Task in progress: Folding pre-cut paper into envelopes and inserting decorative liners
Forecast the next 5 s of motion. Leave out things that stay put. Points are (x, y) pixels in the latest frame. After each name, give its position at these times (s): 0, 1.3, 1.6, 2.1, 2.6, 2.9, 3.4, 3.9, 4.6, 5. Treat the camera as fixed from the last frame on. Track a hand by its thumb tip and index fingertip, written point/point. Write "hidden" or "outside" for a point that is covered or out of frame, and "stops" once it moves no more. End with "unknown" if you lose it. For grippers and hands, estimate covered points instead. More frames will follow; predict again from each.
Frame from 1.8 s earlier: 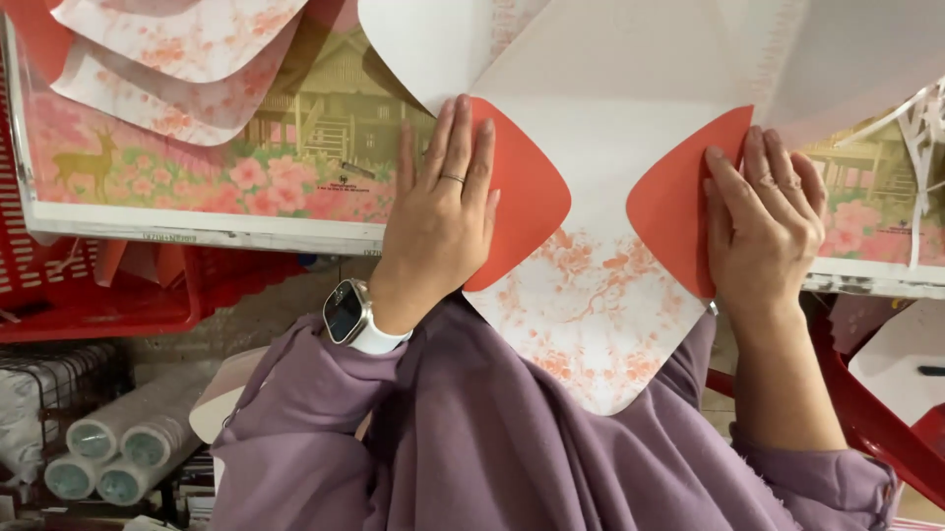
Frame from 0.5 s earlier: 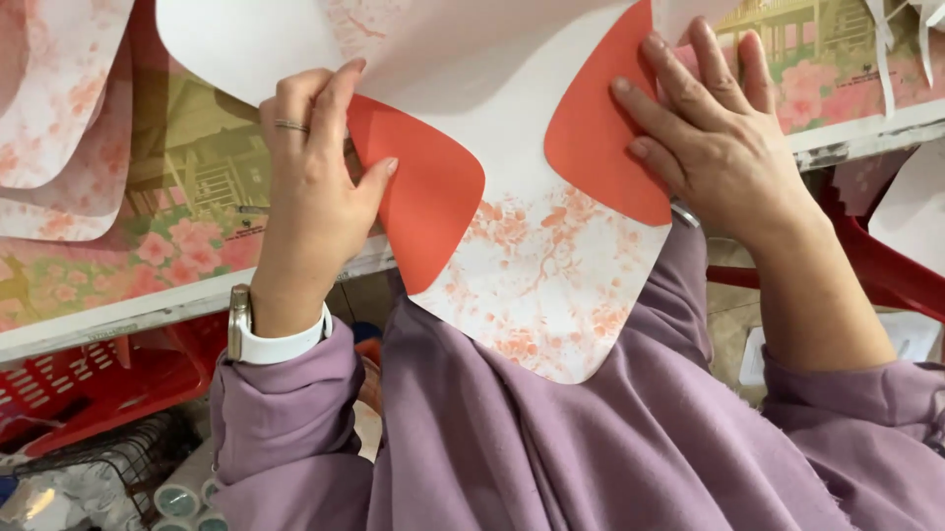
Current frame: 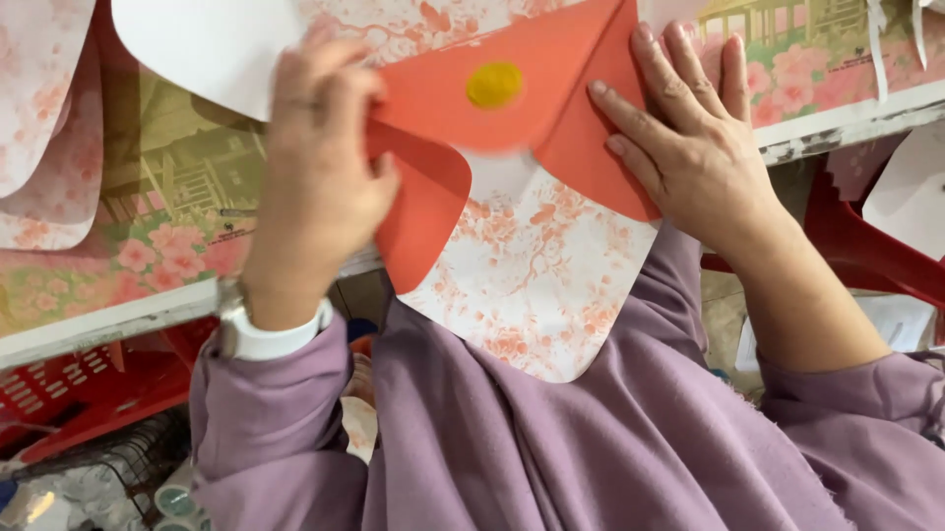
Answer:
red envelope with floral lining: (509, 155) (520, 147) (497, 87) outside stops
red envelope with floral lining: (399, 18) (399, 18) (399, 18) (399, 66) (457, 170) (446, 177) (457, 171) (445, 185) (446, 183) (461, 179)
left hand: (381, 143)/(381, 94) (362, 266)/(341, 209) (303, 258)/(297, 220) outside (293, 167)/(278, 135) (264, 162)/(270, 158) (280, 148)/(289, 146) (273, 247)/(271, 184) (337, 177)/(263, 114) (343, 173)/(354, 101)
right hand: (613, 133)/(595, 89) (557, 163)/(556, 108) (633, 136)/(643, 82) (581, 245)/(558, 235) (615, 34)/outside (621, 21)/(604, 24) (779, 50)/(762, 27) (584, 93)/(568, 51) (575, 91)/outside (574, 82)/(533, 57)

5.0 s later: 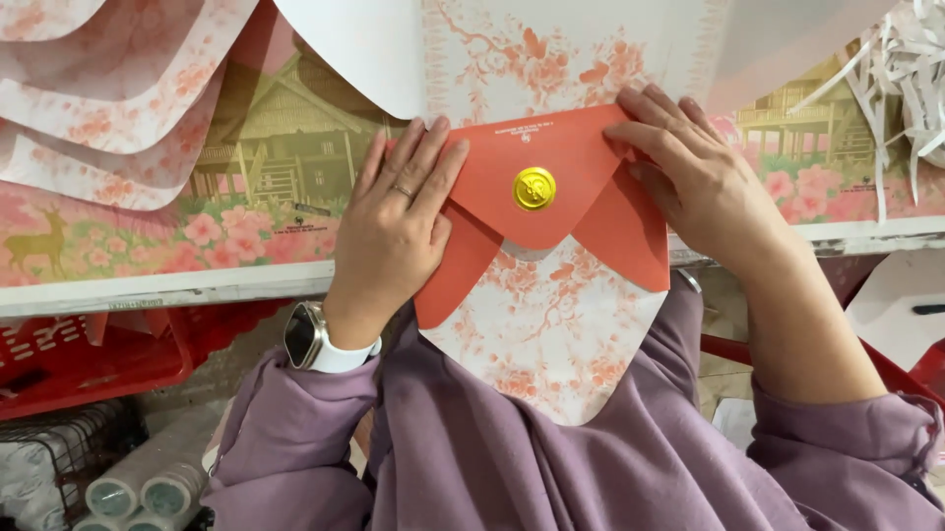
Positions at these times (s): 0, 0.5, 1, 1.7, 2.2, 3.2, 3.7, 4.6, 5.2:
red envelope with floral lining: (539, 221) (531, 223) (528, 235) (533, 216) outside stops
red envelope with floral lining: (561, 44) (561, 44) (561, 44) (561, 44) (561, 57) (541, 232) (541, 230) (541, 228) (555, 232)
left hand: (421, 195)/(459, 139) (480, 277)/(513, 241) (448, 225)/(420, 167) (401, 284)/(412, 239) outside (401, 192)/(402, 190) (393, 199)/(397, 191) (409, 222)/(399, 196) (428, 211)/(463, 164)
right hand: (642, 160)/(613, 134) (580, 251)/(553, 217) (577, 249)/(561, 218) (671, 229)/(687, 192) (626, 267)/(603, 244) (681, 140)/(676, 131) (663, 191)/(660, 148) (652, 185)/(652, 139) (642, 184)/(645, 126)

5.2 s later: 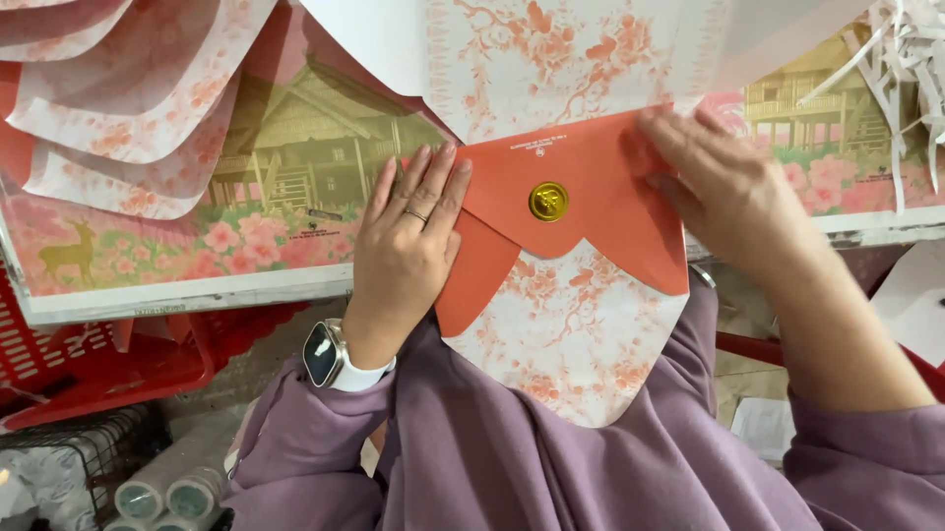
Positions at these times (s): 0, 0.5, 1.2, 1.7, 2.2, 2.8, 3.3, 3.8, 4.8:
red envelope with floral lining: (561, 229) (548, 229) (561, 206) (383, 49) outside outside hidden hidden hidden
red envelope with floral lining: (569, 52) (569, 52) (569, 52) (569, 52) (559, 141) (548, 240) (541, 241) (540, 248) (547, 238)
left hand: (436, 210)/(468, 164) (400, 288)/(400, 232) (437, 274)/(444, 233) (191, 185)/(184, 176) unknown
right hand: (645, 178)/(645, 120) (595, 263)/(573, 230) (615, 253)/(602, 222) (731, 198)/(733, 182) (641, 307)/(631, 291) (691, 136)/(689, 113) (688, 168)/(686, 148) (661, 196)/(656, 154) (647, 195)/(662, 105)

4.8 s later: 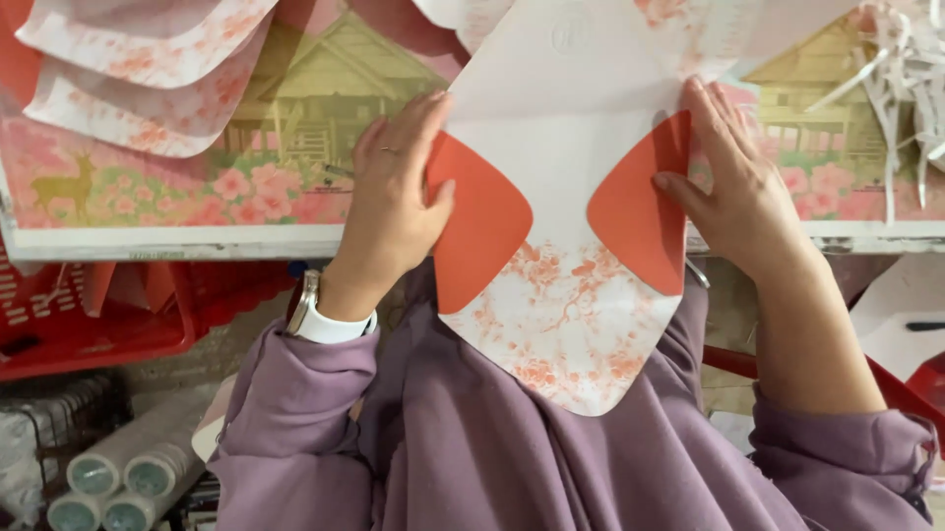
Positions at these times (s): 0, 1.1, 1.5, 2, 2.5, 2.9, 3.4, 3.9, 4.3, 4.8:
red envelope with floral lining: (561, 214) (587, 195) outside outside outside hidden hidden hidden hidden hidden
red envelope with floral lining: (701, 22) (701, 22) (701, 22) (642, 48) (582, 200) (575, 200) (581, 189) (555, 193) (550, 192) (553, 182)
left hand: (444, 177)/(446, 101) (446, 268)/(439, 209) (108, 24)/outside (443, 88)/(448, 22) (436, 151)/(442, 147) (445, 144)/(446, 145) (440, 142)/(445, 139) (404, 135)/(409, 118) (403, 136)/(403, 126) (403, 123)/(411, 135)
right hand: (664, 177)/(689, 87) (662, 217)/(657, 192) (721, 168)/(726, 137) (669, 262)/(658, 257) (717, 137)/(715, 110) (706, 144)/(701, 125) (710, 165)/(714, 122) (684, 163)/(676, 124) stops

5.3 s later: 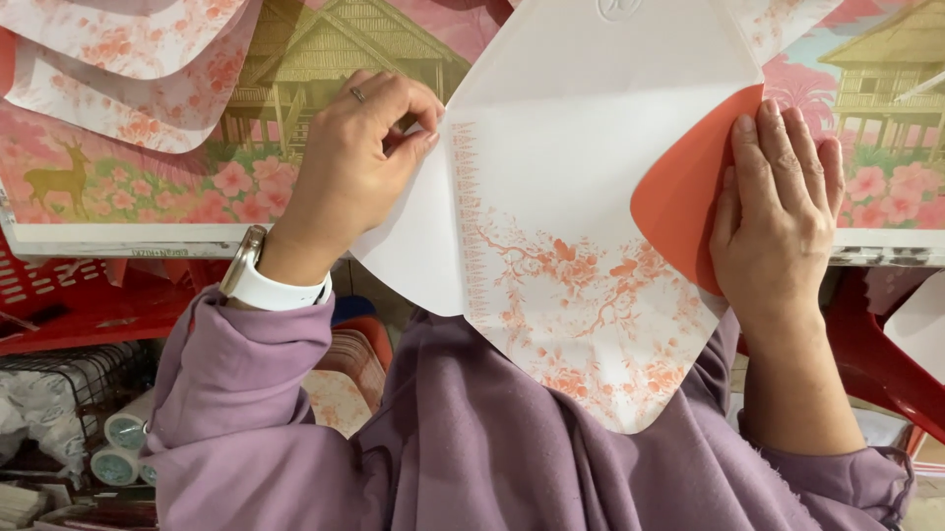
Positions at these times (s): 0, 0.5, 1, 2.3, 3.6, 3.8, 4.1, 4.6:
red envelope with floral lining: (598, 199) (594, 200) (595, 199) (584, 199) outside stops
red envelope with floral lining: (783, 21) (783, 21) (783, 21) (783, 21) (647, 176) (632, 196) (609, 191) (604, 198)
left hand: (419, 127)/(425, 130) (369, 175)/(379, 129) (488, 206)/(459, 132) (543, 200)/(595, 155) (452, 169)/(462, 91) (459, 170)/(477, 136) (454, 151)/(456, 116) (449, 124)/(467, 124)
right hand: (745, 167)/(742, 122) (739, 168)/(741, 122) (741, 180)/(741, 133) (653, 247)/(629, 214) (692, 361)/(675, 344) (760, 275)/(699, 245) (797, 112)/(799, 83) (766, 129)/(776, 109)

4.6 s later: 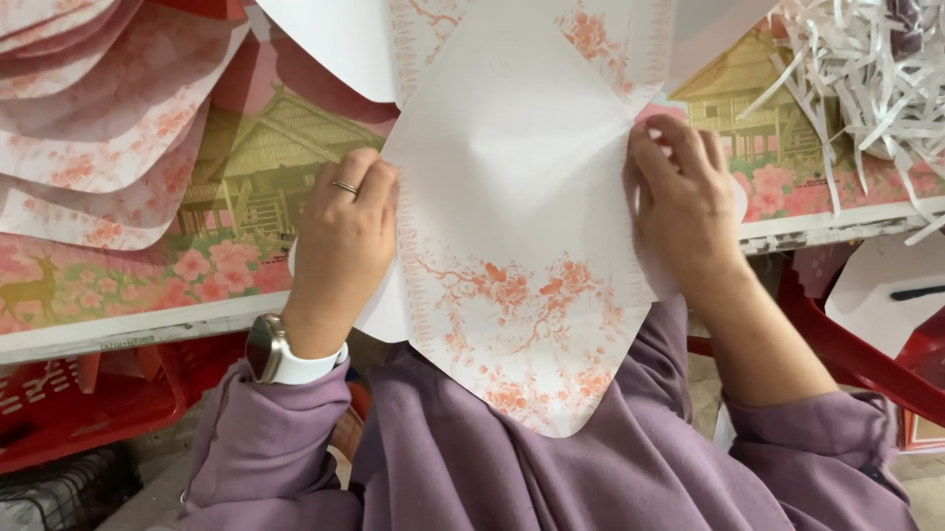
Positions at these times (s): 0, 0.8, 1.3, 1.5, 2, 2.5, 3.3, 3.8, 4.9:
red envelope with floral lining: (517, 229) (523, 233) (519, 237) (522, 229) (529, 222) (531, 220) (508, 171) (29, 11) (29, 11)
red envelope with floral lining: (591, 27) (591, 27) (591, 27) (591, 27) (591, 27) (591, 27) (591, 27) (538, 61) (525, 245)
left hand: (376, 189)/(390, 186) (377, 257)/(389, 209) (411, 220)/(395, 184) (412, 210)/(395, 140) (428, 204)/(456, 159) (401, 274)/(377, 219) (348, 234)/(336, 189) outside (388, 210)/(396, 205)
right hand: (634, 156)/(636, 139) (622, 194)/(615, 156) (615, 194)/(614, 159) (613, 186)/(630, 96) (601, 216)/(578, 178) (641, 238)/(626, 192) (657, 216)/(652, 215) (626, 197)/(609, 206) (692, 174)/(685, 153)

